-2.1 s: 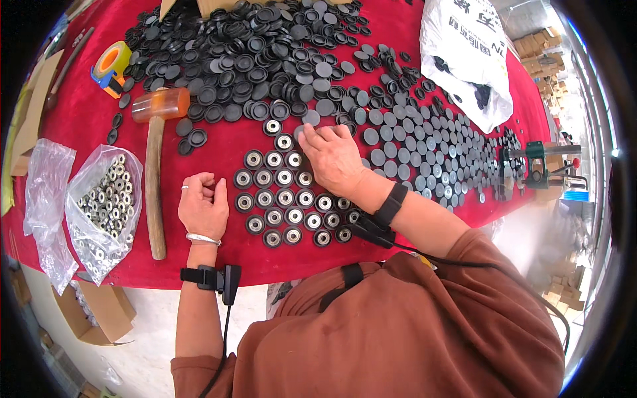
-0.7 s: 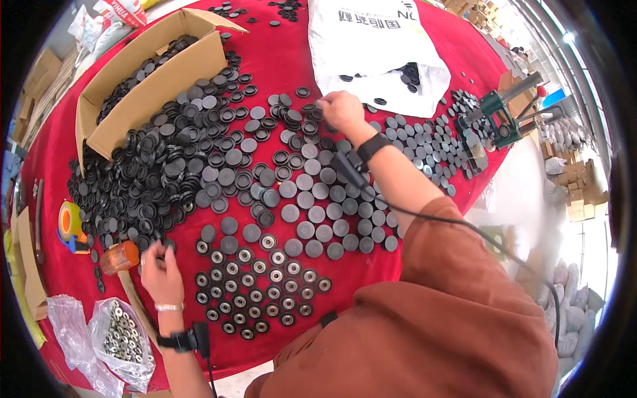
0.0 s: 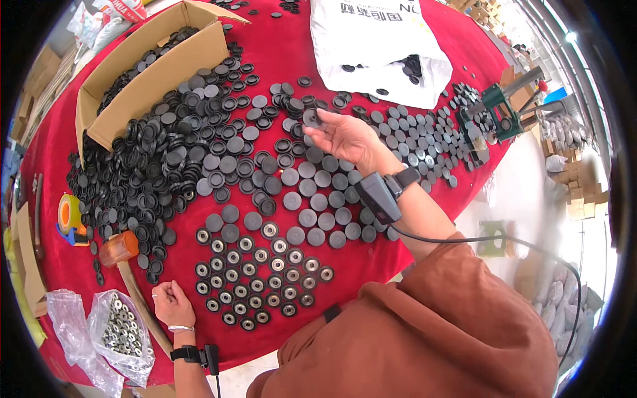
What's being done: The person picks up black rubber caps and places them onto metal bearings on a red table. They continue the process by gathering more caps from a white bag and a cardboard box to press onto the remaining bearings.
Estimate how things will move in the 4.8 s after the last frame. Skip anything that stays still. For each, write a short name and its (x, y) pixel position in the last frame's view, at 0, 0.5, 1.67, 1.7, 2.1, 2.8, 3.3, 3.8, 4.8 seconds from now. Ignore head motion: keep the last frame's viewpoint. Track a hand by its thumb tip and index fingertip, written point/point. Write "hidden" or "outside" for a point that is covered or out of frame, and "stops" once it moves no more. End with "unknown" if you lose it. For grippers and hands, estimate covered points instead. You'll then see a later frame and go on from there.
black rubber cap: (312, 118) (296, 149) (272, 190) (268, 198) (237, 280) (267, 298) (289, 299) (265, 292) (269, 224)
left hand: (172, 282)/(172, 287) (173, 279)/(172, 284) (176, 274)/(174, 279) (176, 273)/(174, 278) (198, 277)/(196, 264) (256, 289)/(265, 277) (274, 291)/(280, 284) (263, 285)/(268, 277) (192, 309)/(192, 305)
right hand: (320, 110)/(314, 116) (309, 139)/(299, 143) (286, 176)/(281, 178) (281, 181)/(277, 183) (233, 260)/(231, 257) (277, 311)/(252, 277) (272, 279)/(280, 282) (275, 289)/(265, 269) (278, 228)/(279, 224)

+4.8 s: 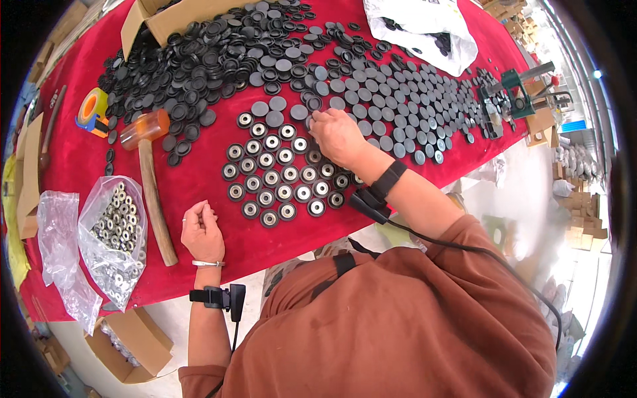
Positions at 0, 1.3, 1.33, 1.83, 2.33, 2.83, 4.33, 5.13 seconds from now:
right hand: (315, 134)/(317, 132) (267, 93)/(268, 84) (271, 105)/(268, 96) (253, 63)/(267, 49) (266, 85)/(264, 72) (393, 72)/(394, 71) (268, 136)/(259, 128) (263, 158)/(253, 135)

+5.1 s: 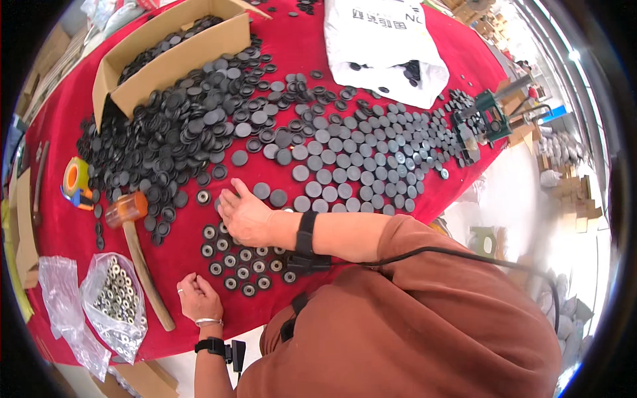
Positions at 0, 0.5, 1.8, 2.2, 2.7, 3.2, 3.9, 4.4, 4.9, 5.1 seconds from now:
black rubber cap: hidden hidden (252, 148) (201, 195) (206, 193) (206, 210) stops
black rubber cap: hidden hidden hidden hidden hidden hidden hidden (320, 104) (252, 210) (253, 208)
right hand: (236, 231)/(224, 209) (325, 109)/(326, 107) (260, 144)/(256, 142) (211, 199)/(207, 193) (223, 210)/(221, 204) (225, 211)/(226, 208) (344, 93)/(352, 94) (330, 101)/(327, 99) (260, 209)/(256, 203) (268, 215)/(258, 208)

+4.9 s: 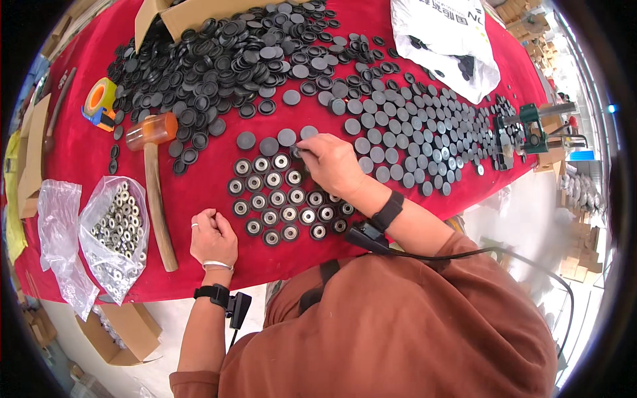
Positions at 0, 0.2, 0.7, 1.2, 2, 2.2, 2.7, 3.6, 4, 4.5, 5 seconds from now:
black rubber cap: hidden hidden hidden hidden hidden hidden hidden hidden hidden (305, 63) (321, 133)
left hand: (217, 215)/(214, 213) (218, 215)/(214, 212) (217, 218)/(214, 215) (213, 219)/(208, 215) (214, 217)/(210, 214) (215, 216)/(209, 213) (215, 219)/(211, 216) (210, 226)/(206, 221) (214, 226)/(210, 220) (214, 228)/(210, 224) (216, 220)/(212, 216)
right hand: (304, 152)/(302, 146) (309, 162)/(301, 152) (305, 185)/(299, 166) (384, 91)/(386, 94) (334, 169)/(333, 158) (335, 178)/(328, 163) (338, 195)/(325, 171) (326, 59)/(341, 44) (331, 37)/(334, 39) (304, 59)/(309, 56) (326, 138)/(323, 130)

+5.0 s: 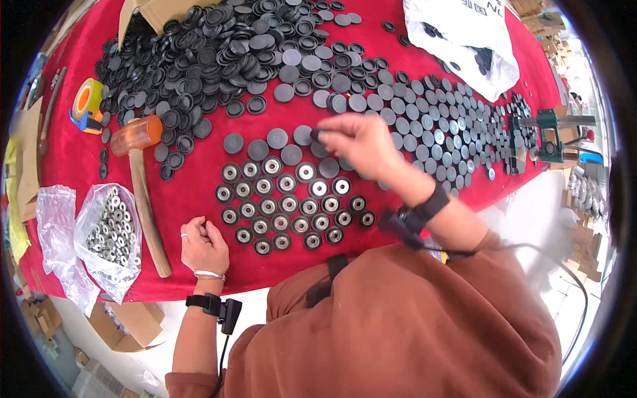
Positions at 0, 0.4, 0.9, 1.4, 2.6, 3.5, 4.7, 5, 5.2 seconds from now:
black rubber cap: (317, 134) (303, 171) stops
right hand: (324, 139)/(322, 128) (318, 187)/(305, 172) (314, 205)/(306, 177) (355, 85)/(369, 72) outside (221, 15)/(229, 10) (346, 180)/(347, 172) (351, 195)/(351, 182) (352, 202)/(343, 183)

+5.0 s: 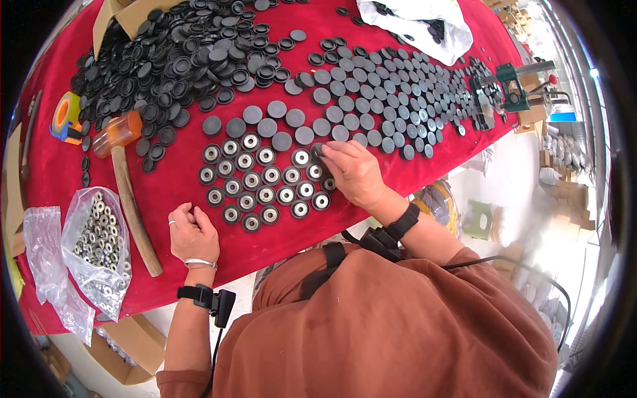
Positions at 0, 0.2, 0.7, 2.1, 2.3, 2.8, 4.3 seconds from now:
black rubber cap: hidden hidden hidden (270, 55) (264, 50) (259, 30) (341, 169)
right hand: (328, 161)/(325, 148) (330, 169)/(318, 151) (330, 177)/(320, 155) (265, 67)/(267, 53) (278, 42)/(260, 45) (265, 24)/(261, 29) (346, 191)/(342, 172)

